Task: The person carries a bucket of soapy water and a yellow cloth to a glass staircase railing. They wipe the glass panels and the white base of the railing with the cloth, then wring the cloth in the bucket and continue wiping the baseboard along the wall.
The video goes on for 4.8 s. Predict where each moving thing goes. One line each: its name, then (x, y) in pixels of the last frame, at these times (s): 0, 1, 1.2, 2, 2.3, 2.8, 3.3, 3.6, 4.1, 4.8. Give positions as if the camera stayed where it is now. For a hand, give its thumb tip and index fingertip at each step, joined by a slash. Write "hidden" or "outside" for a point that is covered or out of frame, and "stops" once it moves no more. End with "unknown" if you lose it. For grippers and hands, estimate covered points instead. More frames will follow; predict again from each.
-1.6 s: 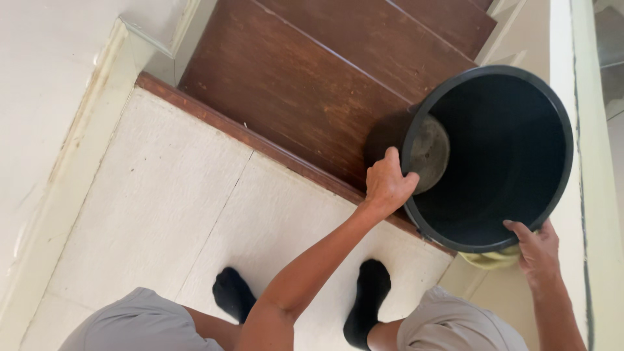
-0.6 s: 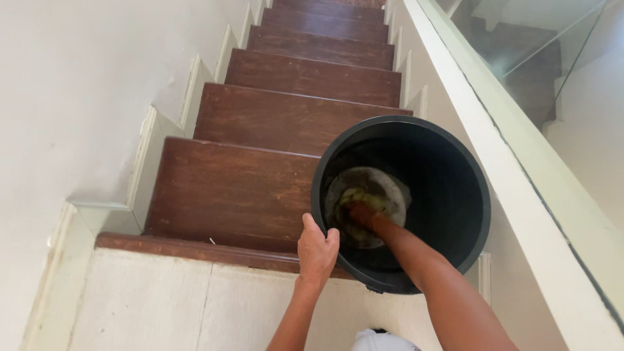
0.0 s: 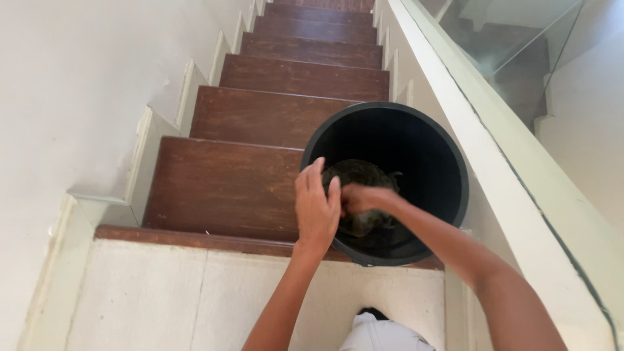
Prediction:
yellow cloth: (361, 216) (386, 179) (391, 195) (389, 188) (390, 180) (387, 180) (386, 170) (379, 143) (126, 154) (56, 281)
left hand: (333, 183)/(319, 163) (364, 152)/(388, 157) (390, 166)/(407, 168) (415, 192)/(414, 187) (410, 190)/(399, 179) (400, 185)/(385, 180) (387, 174)/(379, 169) (393, 162)/(357, 127) (33, 179)/(23, 145) (10, 311)/outside
right hand: (345, 207)/(340, 211) (373, 162)/(386, 154) (376, 174)/(375, 165) (373, 167)/(365, 151) (371, 151)/(364, 147) (382, 135)/(377, 159) (398, 127)/(391, 150) (396, 118)/(374, 131) (190, 135)/(191, 125) (67, 229)/(62, 231)

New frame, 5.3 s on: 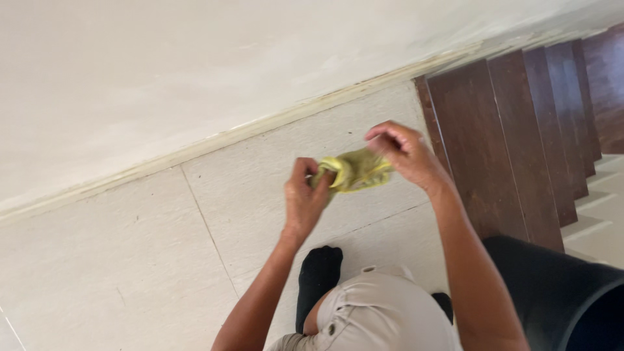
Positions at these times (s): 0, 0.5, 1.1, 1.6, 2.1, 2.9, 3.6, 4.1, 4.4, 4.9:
yellow cloth: (353, 170) (343, 148) (296, 155) (396, 97) (421, 86) (427, 87) (344, 113) (395, 87) (314, 122) (378, 86)
left hand: (328, 170)/(318, 172) (322, 179)/(325, 169) (291, 166)/(293, 162) (288, 160)/(290, 154) (283, 164)/(286, 159) (286, 164)/(289, 157) (295, 149)/(294, 141) (370, 107)/(372, 104) (295, 139)/(297, 135) (341, 114)/(333, 103)
right hand: (370, 144)/(367, 142) (313, 171)/(318, 144) (273, 166)/(266, 148) (389, 94)/(396, 82) (412, 78)/(418, 73) (455, 57)/(460, 53) (320, 104)/(320, 105) (387, 83)/(390, 81) (302, 118)/(304, 113) (379, 77)/(382, 71)

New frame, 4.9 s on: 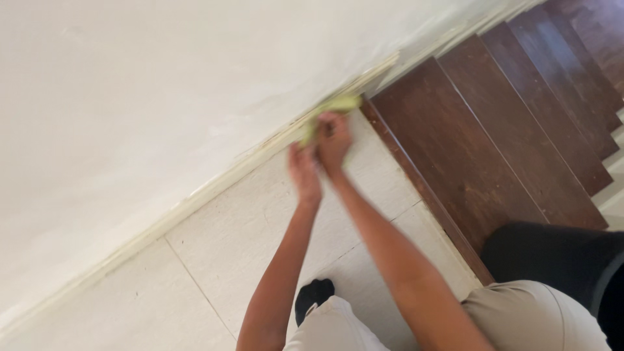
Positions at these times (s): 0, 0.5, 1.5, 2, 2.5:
yellow cloth: (328, 114) (342, 116) (348, 104) (364, 102) (349, 114)
left hand: (306, 147)/(298, 138) (348, 138)/(353, 115) (331, 142)/(341, 121) (361, 140)/(366, 118) (339, 147)/(332, 137)
right hand: (320, 109)/(320, 103) (368, 83)/(377, 71) (370, 74)/(373, 70) (384, 68)/(386, 64) (363, 86)/(365, 81)

